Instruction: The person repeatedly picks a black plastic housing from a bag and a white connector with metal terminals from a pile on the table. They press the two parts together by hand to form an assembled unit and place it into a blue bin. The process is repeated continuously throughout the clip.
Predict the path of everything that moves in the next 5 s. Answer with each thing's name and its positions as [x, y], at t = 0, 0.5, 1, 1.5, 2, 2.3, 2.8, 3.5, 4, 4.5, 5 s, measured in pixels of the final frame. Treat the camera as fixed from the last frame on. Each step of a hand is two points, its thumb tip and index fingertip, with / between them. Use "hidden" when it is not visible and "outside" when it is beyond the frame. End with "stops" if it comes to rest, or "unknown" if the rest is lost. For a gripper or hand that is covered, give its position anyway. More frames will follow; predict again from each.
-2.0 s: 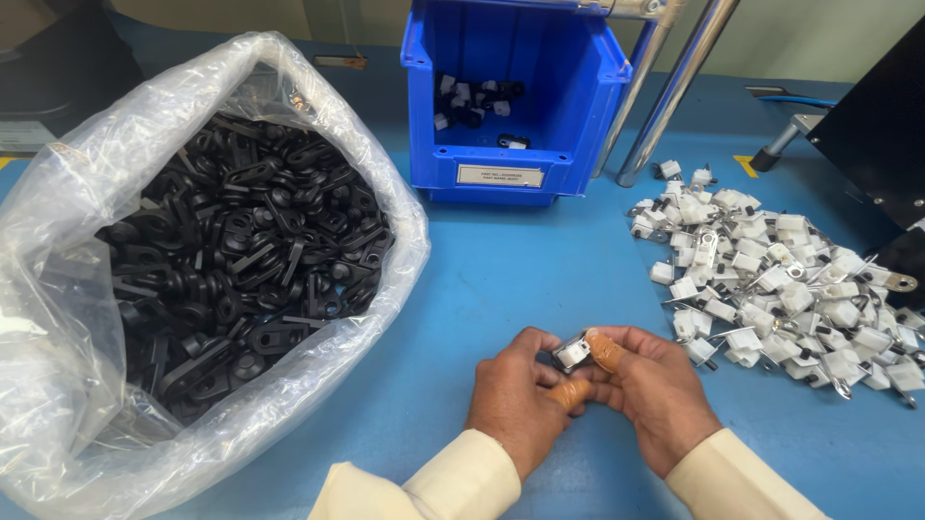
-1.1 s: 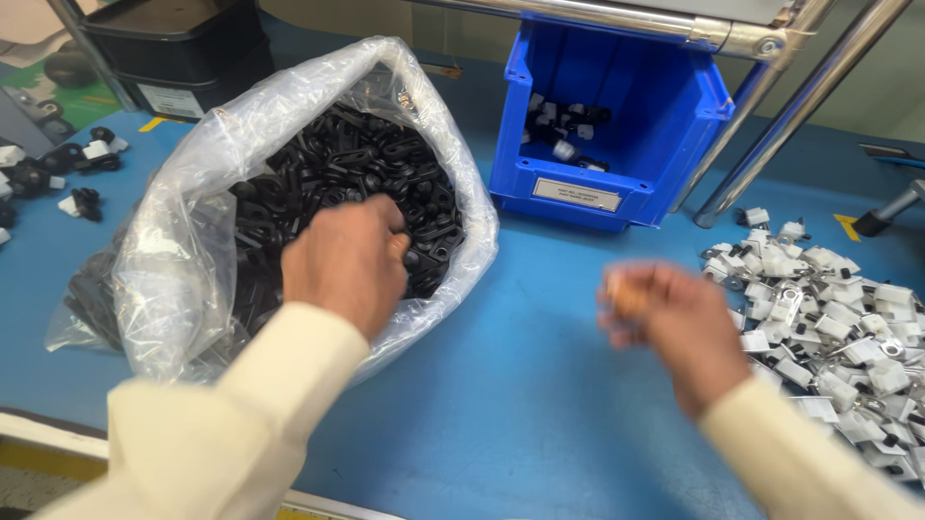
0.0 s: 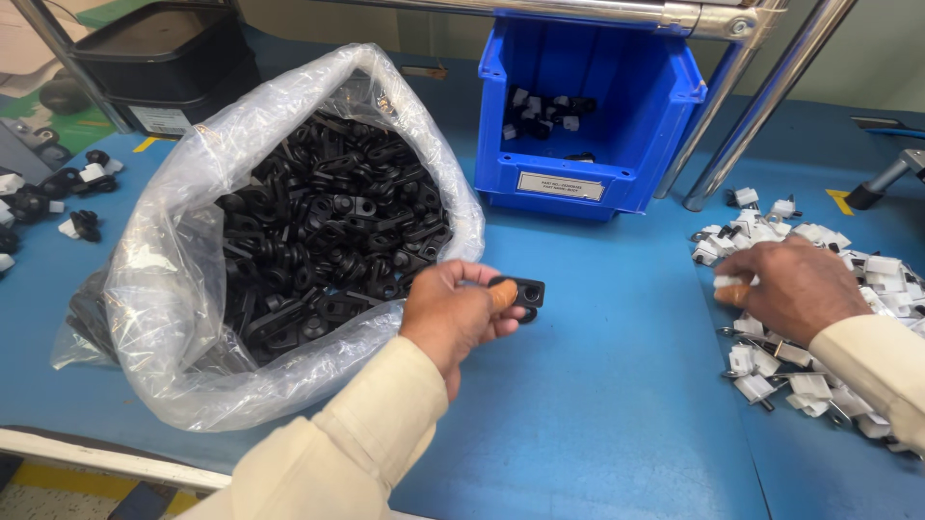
black plastic housing: [517, 292] [537, 372] [564, 375] [597, 392] [611, 396] [616, 393] [597, 395] [599, 382] [610, 398] stops
white connector with metal terminal: [727, 285] [643, 352] [630, 351] [635, 381] [642, 361] [627, 369] [610, 389] [613, 375] [613, 370] [610, 370] [615, 383]
left hand: [510, 289]/[507, 283] [530, 377]/[523, 363] [569, 367]/[545, 371] [594, 381]/[573, 367] [596, 374]/[579, 379] [600, 380]/[587, 389] [582, 383]/[583, 394] [581, 403]/[581, 402] [606, 377]/[594, 401] [604, 389]/[584, 385] [600, 401]/[598, 367]
right hand: [722, 296]/[725, 275] [632, 361]/[649, 335] [622, 358]/[638, 334] [626, 389]/[644, 363] [639, 374]/[646, 348] [621, 377]/[633, 353] [608, 403]/[616, 376] [615, 380]/[612, 358] [614, 371]/[602, 355] [610, 372]/[605, 360] [614, 363]/[615, 376]

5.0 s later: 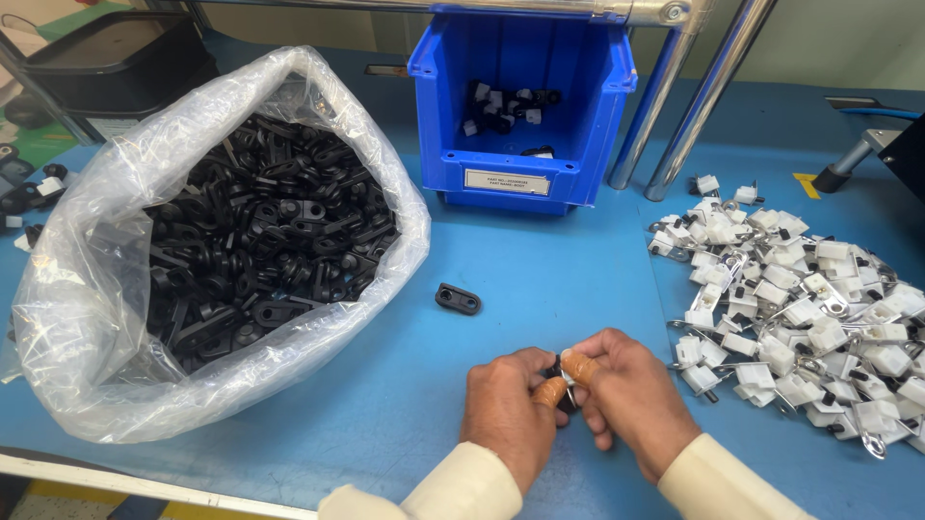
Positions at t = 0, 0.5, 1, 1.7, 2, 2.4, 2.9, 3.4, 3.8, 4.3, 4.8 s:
black plastic housing: [562, 387] [552, 362] [568, 372] [575, 378] [584, 383] [584, 376] [594, 379] [587, 394] [586, 393] [581, 393] [579, 397]
white connector with metal terminal: [568, 373] [564, 360] [565, 367] [578, 378] [580, 376] [584, 368] [594, 377] [588, 381] [587, 384] stops
left hand: [552, 391]/[553, 358] [558, 379]/[543, 346] [577, 390]/[572, 355] [581, 399]/[580, 354] [584, 392]/[581, 357] [590, 389]/[587, 345] [601, 393]/[600, 351] [591, 383]/[594, 366] [591, 394]/[590, 378] [604, 396]/[583, 390] [600, 394]/[581, 380]
right hand: [567, 352]/[570, 366] [579, 346]/[567, 356] [582, 363]/[587, 388] [594, 361]/[591, 389] [611, 357]/[597, 376] [601, 371]/[592, 387] [619, 380]/[613, 388] [610, 390]/[605, 403] [608, 389]/[600, 399] [604, 389]/[603, 399] [607, 406]/[606, 389]

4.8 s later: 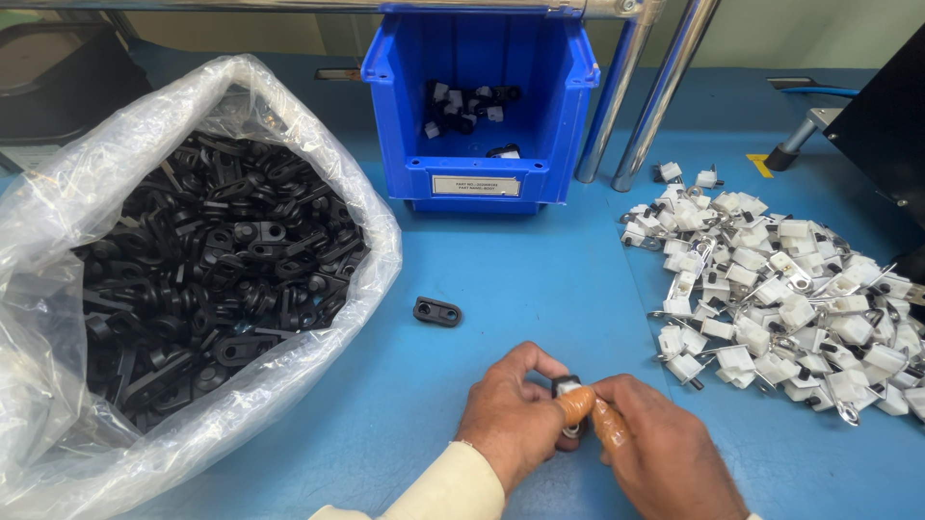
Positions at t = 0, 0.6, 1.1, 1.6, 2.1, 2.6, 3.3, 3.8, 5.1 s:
black plastic housing: [567, 399] [577, 384] [587, 389] [578, 385] [583, 392] [593, 380] [589, 374] [587, 374] [588, 389]
white connector with metal terminal: [568, 390] [575, 375] [580, 384] [579, 388] [580, 396] [592, 389] [590, 372] [589, 367] [592, 388]
left hand: [587, 394]/[567, 381] [588, 372]/[585, 361] [586, 391]/[574, 371] [589, 386]/[564, 378] [595, 400]/[577, 393] [585, 371]/[593, 388] [585, 358]/[582, 373] [589, 376]/[588, 381] [619, 399]/[585, 388]
right hand: [594, 405]/[592, 387] [601, 395]/[599, 397] [617, 370]/[607, 378] [608, 377]/[594, 383] [616, 361]/[597, 378] [608, 366]/[599, 383] [614, 361]/[597, 375] [625, 340]/[606, 367] [606, 362]/[599, 367]

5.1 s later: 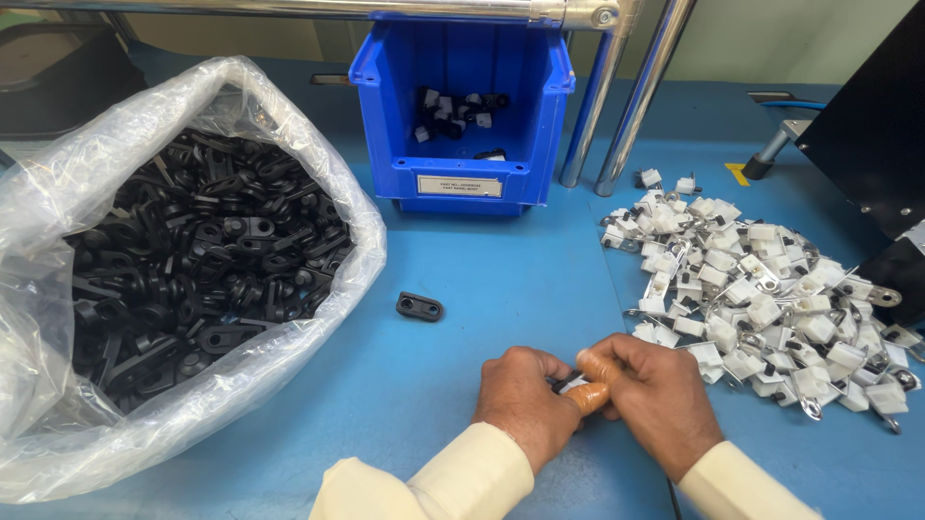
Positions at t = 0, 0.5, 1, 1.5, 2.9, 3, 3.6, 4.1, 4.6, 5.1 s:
black plastic housing: [569, 384] [574, 377] [577, 375] [570, 370] [432, 141] stops
black plastic housing: [419, 306] [419, 306] [419, 306] [419, 306] [434, 317] [445, 330] [493, 366] [551, 387] [543, 387] [534, 381]
white connector with metal terminal: [574, 384] [579, 376] [577, 373] [571, 364] hidden hidden hidden hidden hidden hidden
white connector with metal terminal: hidden hidden [647, 335] [647, 335] [654, 339] [661, 329] [584, 349] [575, 356] [559, 367] [551, 373]
left hand: [599, 394]/[567, 384] [603, 389]/[575, 391] [596, 385]/[570, 365] [561, 381]/[557, 362] [425, 324]/[431, 302] [434, 330]/[444, 310] [484, 357]/[473, 347] [530, 366]/[521, 363] [535, 379]/[520, 374] [527, 374]/[518, 396]
right hand: [588, 359]/[582, 365] [595, 370]/[582, 361] [606, 354]/[588, 366] [601, 355]/[580, 359] [637, 353]/[647, 325] [645, 336]/[655, 313] [578, 360]/[594, 338] [573, 375]/[578, 353] [552, 379]/[563, 347] [546, 388]/[557, 354]

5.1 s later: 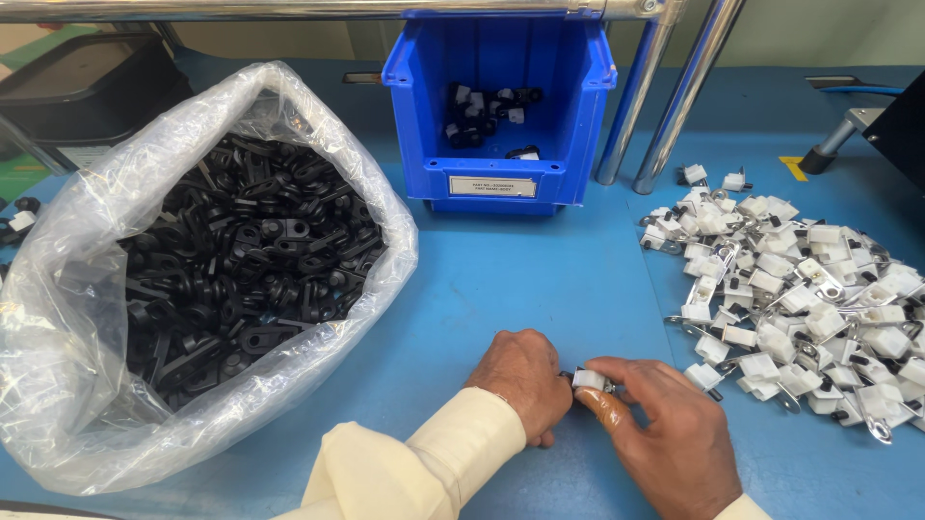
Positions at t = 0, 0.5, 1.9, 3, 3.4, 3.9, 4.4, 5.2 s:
black plastic housing: [569, 387] [568, 387] [583, 384] [563, 370] [565, 378] [573, 373] [558, 349] [534, 357]
white connector with metal terminal: [588, 380] [579, 385] [578, 356] [574, 365] [559, 363] [567, 365] [556, 341] [528, 348]
left hand: [562, 380]/[552, 402] [552, 373]/[555, 392] [562, 366]/[560, 384] [592, 386]/[565, 353] [566, 388]/[555, 345] [575, 388]/[569, 348] [561, 365]/[555, 322] [532, 367]/[519, 339]
right hand: [583, 394]/[594, 360] [579, 400]/[582, 374] [577, 358]/[572, 347] [573, 349]/[576, 357] [575, 351]/[576, 374] [594, 352]/[591, 365] [590, 355]/[583, 356] [576, 348]/[557, 360]

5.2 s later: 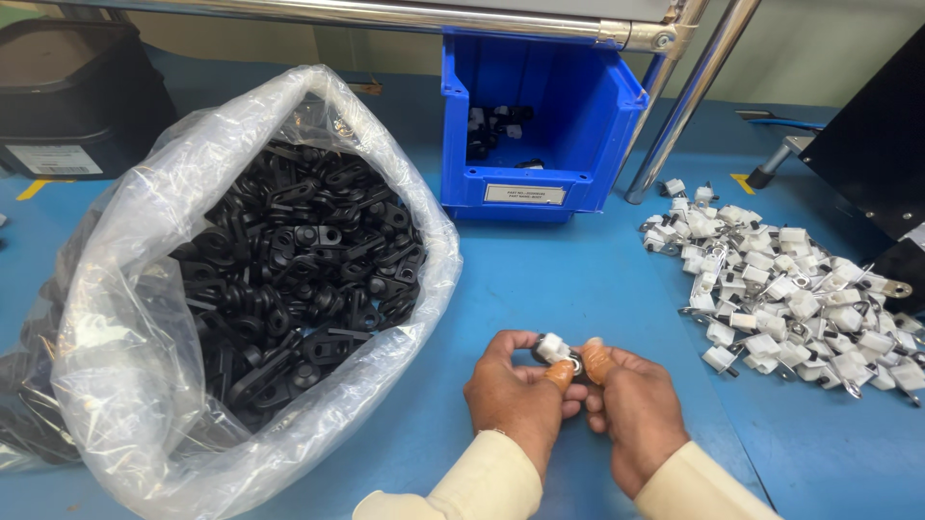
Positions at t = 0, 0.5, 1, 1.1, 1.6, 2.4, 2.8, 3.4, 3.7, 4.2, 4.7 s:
black plastic housing: [555, 357] [551, 371] [552, 361] [549, 361] [549, 367] [563, 360] [571, 356] [579, 359] [580, 350] [593, 350] [571, 351]
white connector with metal terminal: [552, 348] [548, 370] [546, 362] [548, 363] [546, 372] [565, 363] [572, 356] [576, 365] [581, 351] [594, 351] [573, 355]
left hand: [564, 365]/[544, 340] [560, 378]/[556, 360] [552, 358]/[547, 360] [553, 365]/[547, 363] [553, 372]/[545, 371] [558, 361]/[562, 363] [569, 344]/[571, 362] [593, 357]/[574, 365] [574, 339]/[575, 358] [584, 335]/[587, 356] [589, 348]/[570, 357]
right hand: [593, 346]/[573, 359] [583, 361]/[574, 362] [588, 344]/[574, 367] [578, 353]/[564, 370] [588, 346]/[571, 366] [581, 359]/[566, 380] [605, 355]/[582, 372] [594, 318]/[582, 344] [610, 326]/[596, 356] [617, 350]/[595, 360] [587, 331]/[578, 339]

